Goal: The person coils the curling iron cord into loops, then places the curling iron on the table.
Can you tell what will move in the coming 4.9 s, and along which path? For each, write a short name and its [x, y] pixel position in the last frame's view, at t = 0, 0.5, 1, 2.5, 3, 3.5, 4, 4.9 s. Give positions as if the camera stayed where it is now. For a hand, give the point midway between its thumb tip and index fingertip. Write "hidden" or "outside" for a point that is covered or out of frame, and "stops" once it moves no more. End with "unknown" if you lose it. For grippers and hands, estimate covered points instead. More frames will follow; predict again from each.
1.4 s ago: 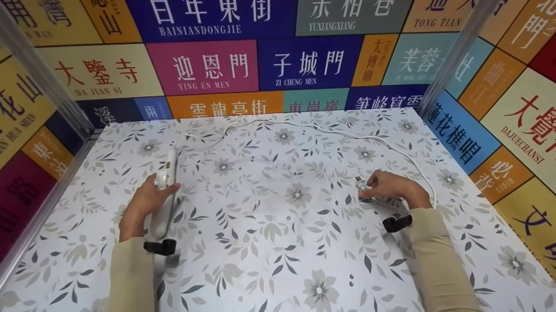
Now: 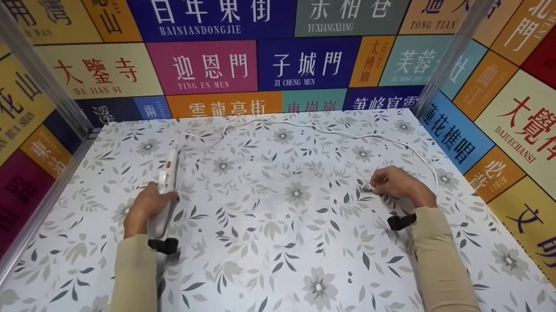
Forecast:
white curling iron with cord: [165, 185] [167, 176] [171, 166] [235, 148] [237, 149] [239, 149] [250, 165] [245, 163]
left hand: [173, 185] [174, 178] [175, 165] [238, 149] [238, 153] [239, 149] [251, 166] [245, 163]
right hand: [378, 186] [386, 181] [383, 176] [304, 139] [289, 145] [292, 165] [291, 161] [285, 154]

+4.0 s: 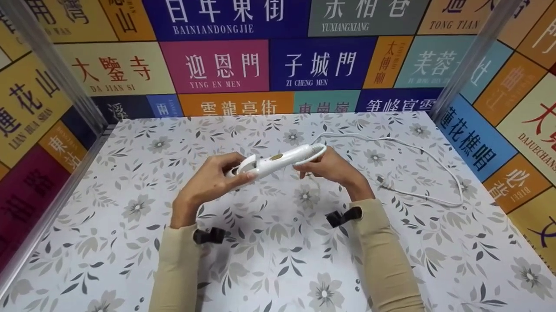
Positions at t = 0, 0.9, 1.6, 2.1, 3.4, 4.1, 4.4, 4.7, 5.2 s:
white curling iron with cord: [259, 167] [254, 165] [250, 164] [263, 187] [251, 161] [260, 174] [265, 180] [269, 187] [264, 179]
left hand: [260, 168] [253, 165] [247, 166] [262, 186] [252, 161] [259, 173] [267, 182] [268, 187] [263, 181]
right hand: [300, 164] [295, 157] [303, 161] [306, 162] [294, 161] [307, 162] [309, 156] [308, 157] [300, 156]

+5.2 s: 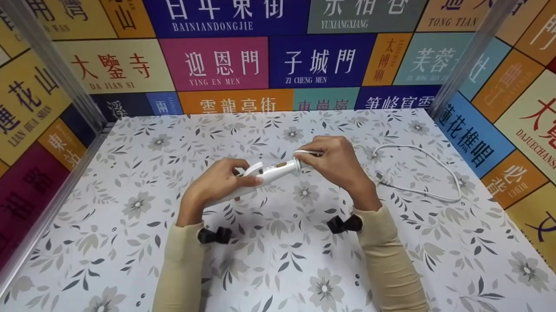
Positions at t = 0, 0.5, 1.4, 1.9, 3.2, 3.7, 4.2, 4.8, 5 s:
white curling iron with cord: [265, 175] [261, 161] [253, 153] [264, 167] [267, 168] [257, 151] [265, 160] [274, 187] [274, 188]
left hand: [263, 176] [259, 162] [253, 154] [261, 169] [265, 170] [257, 151] [263, 163] [269, 187] [267, 189]
right hand: [300, 151] [298, 148] [307, 148] [314, 153] [303, 160] [296, 160] [303, 158] [305, 163] [303, 163]

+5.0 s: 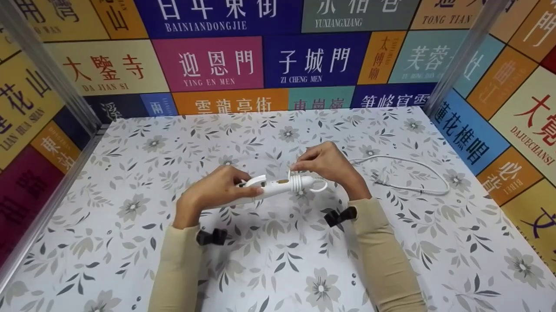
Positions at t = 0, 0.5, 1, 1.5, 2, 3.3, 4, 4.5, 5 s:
white curling iron with cord: [268, 188] [265, 178] [258, 158] [253, 150] [264, 157] [277, 185] [265, 164] [250, 147] [260, 159]
left hand: [262, 190] [262, 181] [257, 160] [253, 151] [264, 158] [273, 189] [264, 165] [250, 148] [259, 161]
right hand: [298, 163] [293, 157] [293, 155] [292, 155] [301, 156] [300, 163] [291, 149] stops

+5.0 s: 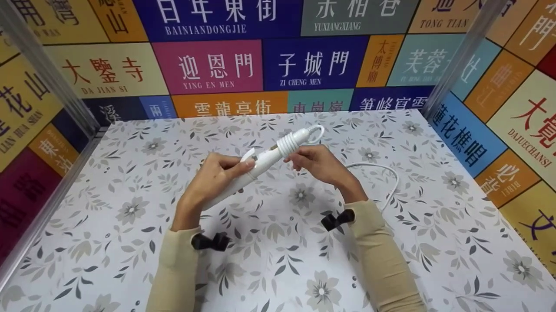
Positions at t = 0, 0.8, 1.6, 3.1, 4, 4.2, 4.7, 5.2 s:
white curling iron with cord: [260, 162] [273, 192] [263, 173] [258, 166] [271, 196] [270, 194] [262, 176] [251, 166]
left hand: [260, 164] [270, 192] [262, 171] [259, 164] [267, 199] [265, 196] [258, 178] [249, 163]
right hand: [295, 154] [303, 162] [292, 159] [299, 158] [296, 165] [293, 163] [287, 159] [286, 167]

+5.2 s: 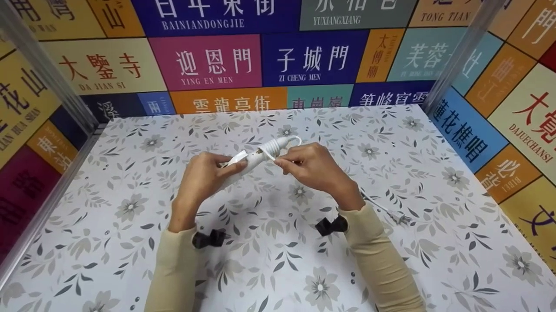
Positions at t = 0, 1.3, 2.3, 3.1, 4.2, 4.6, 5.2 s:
white curling iron with cord: [249, 162] [258, 160] [271, 189] [265, 171] [251, 150] [256, 152] [269, 167]
left hand: [248, 160] [257, 156] [272, 187] [265, 167] [251, 148] [257, 150] [267, 164]
right hand: [285, 164] [290, 157] [292, 162] [289, 152] [291, 156] [291, 164] [303, 154]

